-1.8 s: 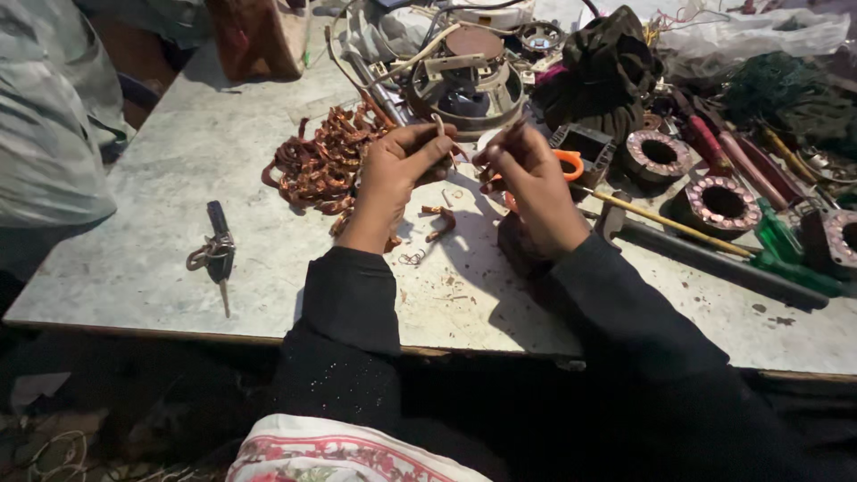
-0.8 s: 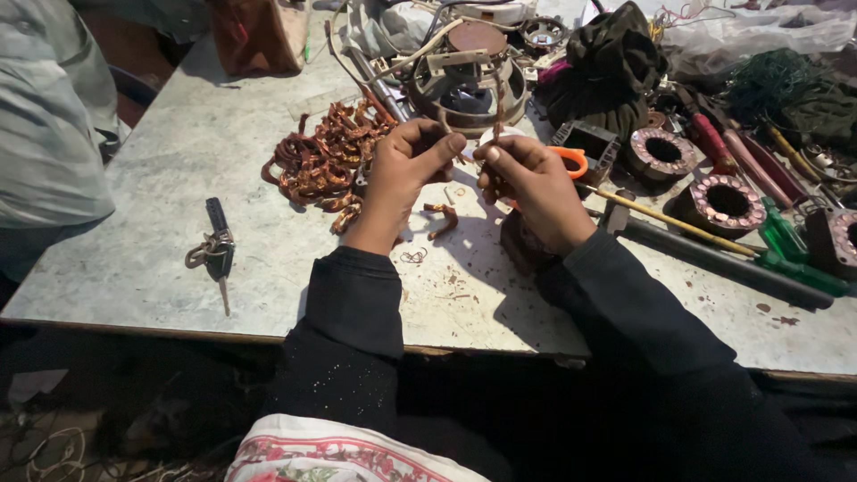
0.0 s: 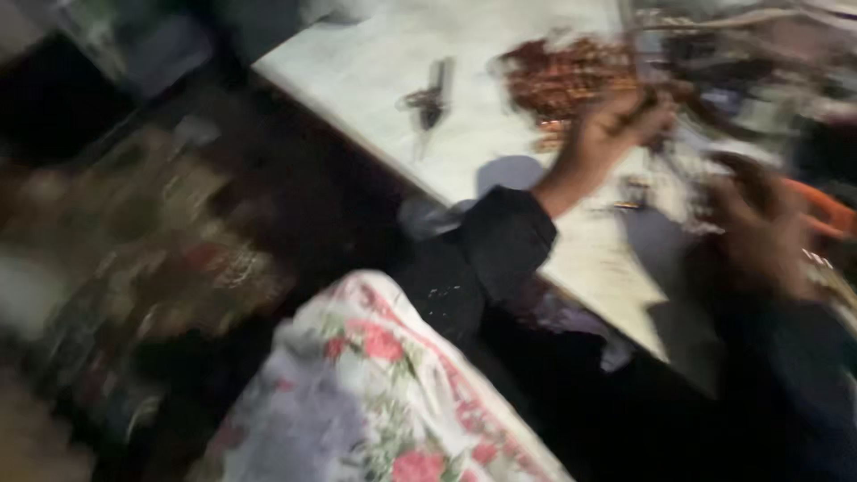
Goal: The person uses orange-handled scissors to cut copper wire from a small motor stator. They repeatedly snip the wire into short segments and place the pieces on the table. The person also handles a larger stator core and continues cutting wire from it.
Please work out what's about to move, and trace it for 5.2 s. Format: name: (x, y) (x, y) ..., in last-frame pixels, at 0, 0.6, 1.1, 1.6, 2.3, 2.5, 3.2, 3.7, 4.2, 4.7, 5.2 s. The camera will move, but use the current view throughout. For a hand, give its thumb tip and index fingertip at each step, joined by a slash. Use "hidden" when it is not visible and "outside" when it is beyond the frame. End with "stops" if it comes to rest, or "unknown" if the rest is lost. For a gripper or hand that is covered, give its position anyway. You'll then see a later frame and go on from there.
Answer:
small square stator with copper windings: hidden hidden (663, 117) (663, 117) (663, 117) (663, 117) (663, 117) (663, 117) (676, 130) (693, 186) (686, 186)
curved copper wire piece: (629, 197) (629, 197) (629, 197) (629, 197) (591, 50) hidden hidden hidden hidden hidden hidden
U-shaped copper wire clump: hidden (620, 177) (620, 177) (620, 177) (620, 177) (620, 177) (633, 154) (645, 58) hidden hidden hidden
left hand: (658, 122)/(671, 104) (290, 182)/(286, 178) (338, 206)/(342, 189) (700, 194)/(729, 171) (639, 55)/(642, 31) (652, 162)/(615, 147) (632, 167)/(646, 158) (656, 75)/(648, 29) (690, 100)/(686, 86) (734, 135)/(704, 143) (716, 139)/(647, 159)
right hand: (709, 177)/(703, 155) (818, 194)/(819, 171) (786, 182)/(791, 160) (785, 201)/(792, 177) (795, 193)/(801, 172) (760, 209)/(760, 180) (766, 212)/(779, 188) (756, 228)/(738, 211) (775, 202)/(779, 182) (725, 210)/(768, 168) (709, 208)/(757, 178)

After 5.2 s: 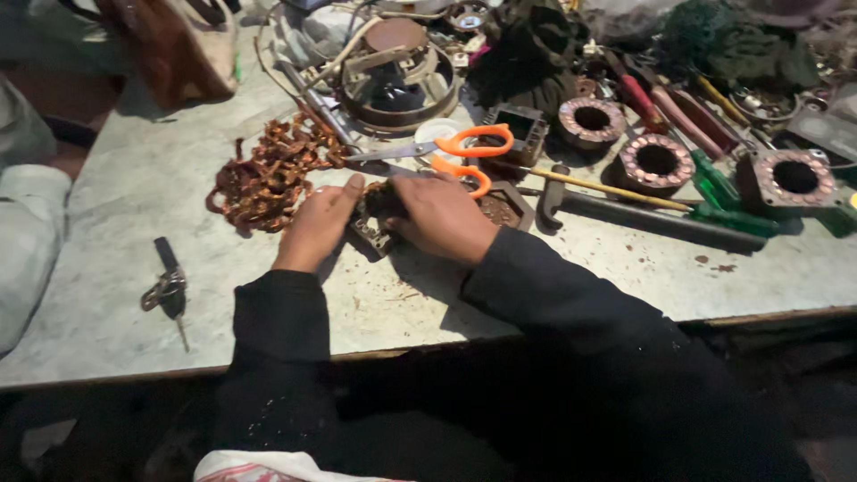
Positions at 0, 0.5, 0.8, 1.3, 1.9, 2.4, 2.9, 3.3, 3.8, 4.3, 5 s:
orange-handled scissors: (439, 150) (439, 150) (439, 150) (448, 152) (438, 134) (378, 265) (386, 316) (408, 441) outside outside outside
small square stator with copper windings: (379, 217) (388, 211) (418, 177) (371, 173) (324, 168) (311, 155) (281, 220) (307, 358) (306, 415) outside outside
left hand: (357, 181)/(344, 218) (332, 169)/(355, 204) (353, 146)/(427, 140) (320, 148)/(356, 132) (272, 159)/(291, 131) (260, 154)/(276, 134) (238, 248)/(243, 188) (233, 386)/(280, 318) (244, 444)/(267, 382) outside/(246, 443) outside
right hand: (390, 227)/(395, 188) (403, 188)/(389, 163) (432, 144)/(426, 111) (472, 139)/(464, 110) (463, 167)/(468, 131) (421, 292)/(375, 278) (438, 332)/(376, 329) outside/(407, 434) outside outside outside

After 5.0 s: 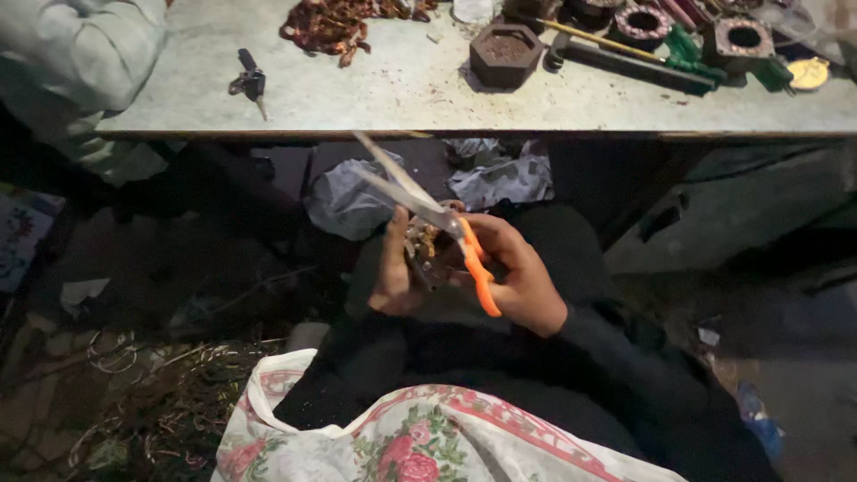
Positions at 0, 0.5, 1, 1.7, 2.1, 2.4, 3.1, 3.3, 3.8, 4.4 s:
orange-handled scissors: (455, 228) (517, 179) (449, 267) (433, 288) (455, 266) (486, 244) (429, 288) (418, 282) (428, 298) (447, 250)
small square stator with copper windings: (428, 249) (408, 235) (341, 224) (331, 218) (386, 222) (388, 227) (356, 228) (347, 240) (355, 253) (361, 228)
left hand: (392, 211)/(450, 209) (351, 200)/(418, 185) (270, 215)/(330, 167) (256, 230)/(319, 155) (343, 244)/(375, 177) (376, 237)/(376, 178) (321, 243)/(347, 182) (301, 258)/(335, 193) (317, 281)/(344, 206) (352, 227)/(352, 184)
right hand: (455, 285)/(459, 224) (500, 229)/(528, 175) (479, 316)/(444, 275) (487, 318)/(430, 307) (456, 317)/(457, 266) (499, 264)/(504, 235) (499, 317)/(406, 325) (490, 272)/(401, 305) (493, 298)/(424, 345) (454, 281)/(452, 247)

